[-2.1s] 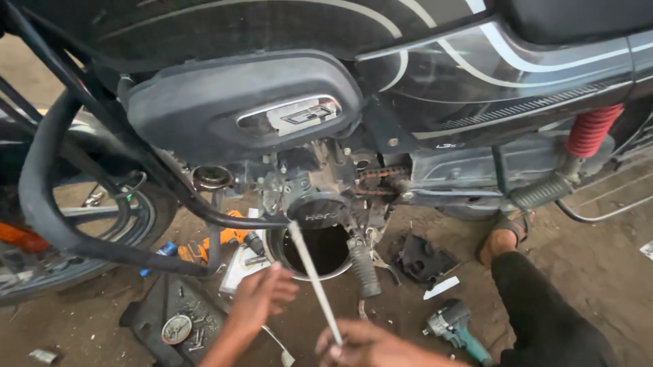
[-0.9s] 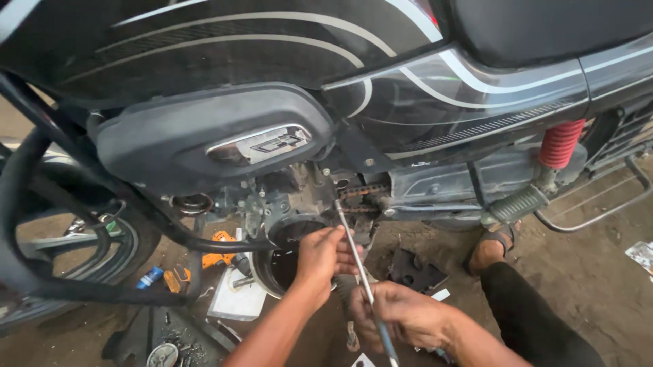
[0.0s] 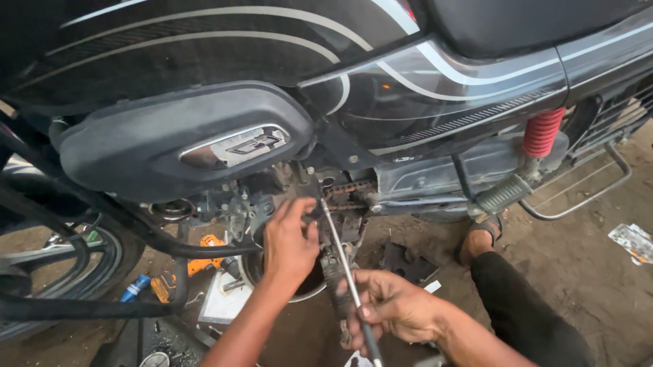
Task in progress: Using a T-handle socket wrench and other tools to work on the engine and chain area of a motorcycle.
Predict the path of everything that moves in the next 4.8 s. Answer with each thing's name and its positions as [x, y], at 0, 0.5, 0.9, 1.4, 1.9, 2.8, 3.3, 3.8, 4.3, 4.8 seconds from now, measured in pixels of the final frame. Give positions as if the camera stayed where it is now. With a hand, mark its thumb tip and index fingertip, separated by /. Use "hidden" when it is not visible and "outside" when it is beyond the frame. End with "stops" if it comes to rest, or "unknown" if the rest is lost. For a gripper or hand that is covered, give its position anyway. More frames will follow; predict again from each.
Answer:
T-handle socket wrench: [350, 280] [334, 283] [336, 278] [327, 274] [337, 280] [410, 365] [410, 365] [410, 365] hidden hidden
black sprocket cover: [409, 264] [409, 264] [409, 264] [409, 264] [409, 264] [409, 264] [398, 253] [445, 282] [474, 347] [470, 343]
left hand: [313, 224]/[312, 202] [314, 213]/[318, 197] [319, 207]/[316, 196] [320, 207]/[316, 195] [322, 204]/[318, 194] [310, 193]/[309, 192] [319, 195]/[309, 193] [328, 198]/[316, 186] [327, 192]/[327, 194] [327, 194]/[325, 194]
right hand: [361, 312]/[340, 292] [348, 311]/[312, 280] [343, 300]/[324, 301] [340, 318]/[317, 298] [343, 309]/[321, 301] [393, 321]/[392, 329] [396, 269]/[403, 273] [469, 310]/[471, 299] outside/[498, 346] outside/[500, 344]

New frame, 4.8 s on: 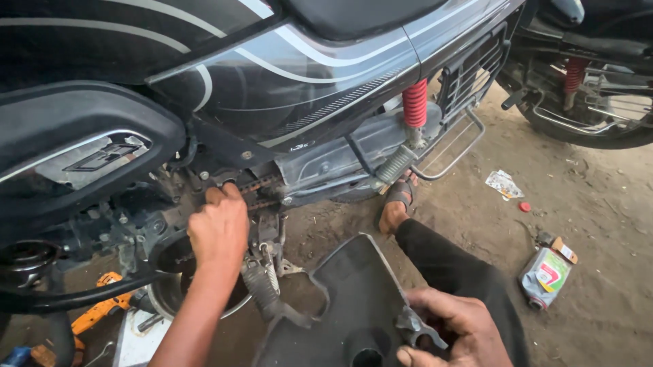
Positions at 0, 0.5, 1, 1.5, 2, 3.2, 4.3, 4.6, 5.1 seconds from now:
T-handle socket wrench: hidden hidden hidden hidden hidden [283, 294] [264, 278] [261, 273] [261, 273]
black sprocket cover: [350, 314] [355, 313] [360, 311] [358, 289] [342, 255] stops
left hand: [226, 201]/[224, 201] [226, 204]/[223, 201] [228, 201]/[226, 203] [226, 199]/[223, 201] [239, 197]/[226, 197] [264, 229]/[271, 243] [236, 214]/[248, 223] [248, 214]/[251, 231] [230, 219]/[223, 218]
right hand: [405, 352]/[403, 303] [412, 354]/[405, 315] [414, 352]/[410, 310] [375, 294]/[393, 296] [355, 290]/[362, 271] [277, 286]/[264, 286] [271, 300]/[265, 301] [266, 275]/[249, 290] [264, 278]/[259, 286]

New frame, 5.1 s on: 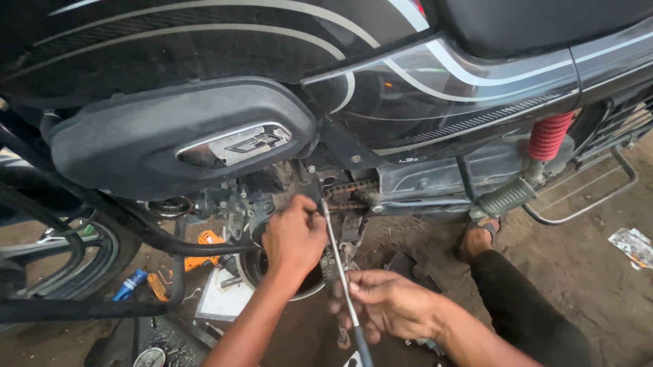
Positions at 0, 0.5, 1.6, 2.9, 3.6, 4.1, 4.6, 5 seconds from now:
T-handle socket wrench: [343, 279] [353, 285] [344, 293] [345, 324] [342, 304] [342, 299] [344, 297] [347, 297]
left hand: [320, 216]/[313, 213] [320, 218]/[327, 197] [316, 224]/[319, 215] [214, 354]/[196, 348] outside/[336, 350] outside/[357, 365] outside/[367, 366] [379, 366]/[369, 364]
right hand: [347, 286]/[338, 292] [357, 280]/[340, 280] [344, 325]/[333, 319] [341, 364]/[337, 355] [334, 307]/[320, 299] [334, 304]/[319, 296] [337, 298]/[316, 297] [341, 302]/[319, 304]

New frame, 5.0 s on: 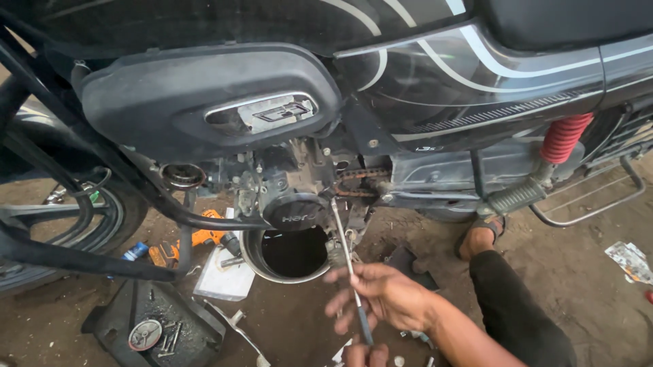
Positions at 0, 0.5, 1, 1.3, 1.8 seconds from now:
left hand: [378, 350]/[368, 348] [370, 357]/[353, 349] [358, 333]/[352, 334] [346, 335]/[340, 318] unknown
right hand: [354, 277]/[331, 278] [355, 324]/[341, 315] [379, 288]/[362, 295] [354, 340]/[349, 315] [365, 347]/[356, 317]

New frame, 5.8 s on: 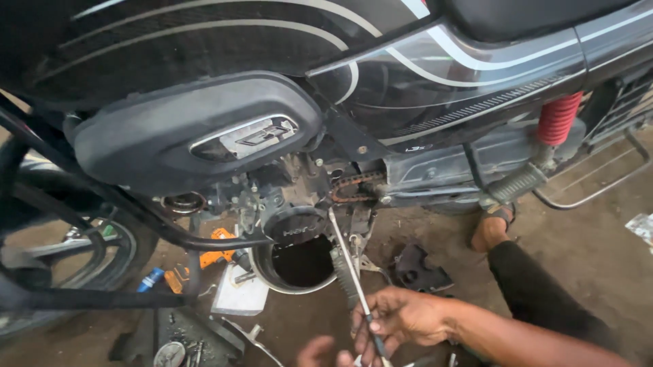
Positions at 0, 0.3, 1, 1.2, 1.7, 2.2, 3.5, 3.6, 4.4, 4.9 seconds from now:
T-handle socket wrench: [358, 286] [352, 284] [345, 287] [348, 286] [347, 286] [349, 284] [352, 283] [353, 283] [349, 283] [341, 287]
right hand: [368, 327]/[355, 328] [366, 325]/[355, 324] [355, 311]/[341, 316] [361, 321]/[349, 317] [358, 320]/[343, 316] [358, 323]/[346, 316] [364, 322]/[356, 314] [368, 320]/[359, 318] [360, 314]/[346, 316] [354, 323]/[337, 320]

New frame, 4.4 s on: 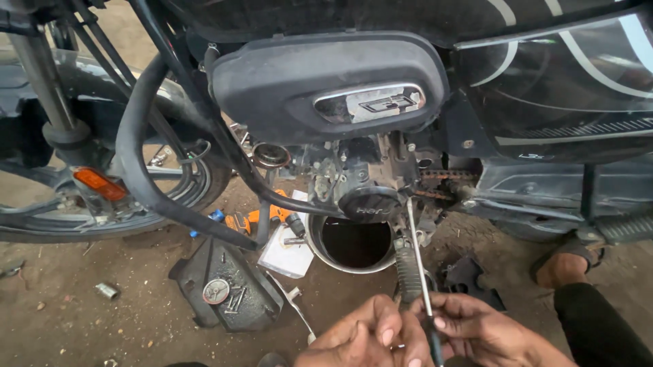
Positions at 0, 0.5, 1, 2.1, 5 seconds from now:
T-handle socket wrench: [422, 279] [416, 281] [422, 279] hidden [380, 291]
left hand: [365, 324]/[385, 336] [335, 300]/[362, 316] [350, 285]/[350, 292] [394, 203]/[398, 203] [385, 274]/[375, 248]

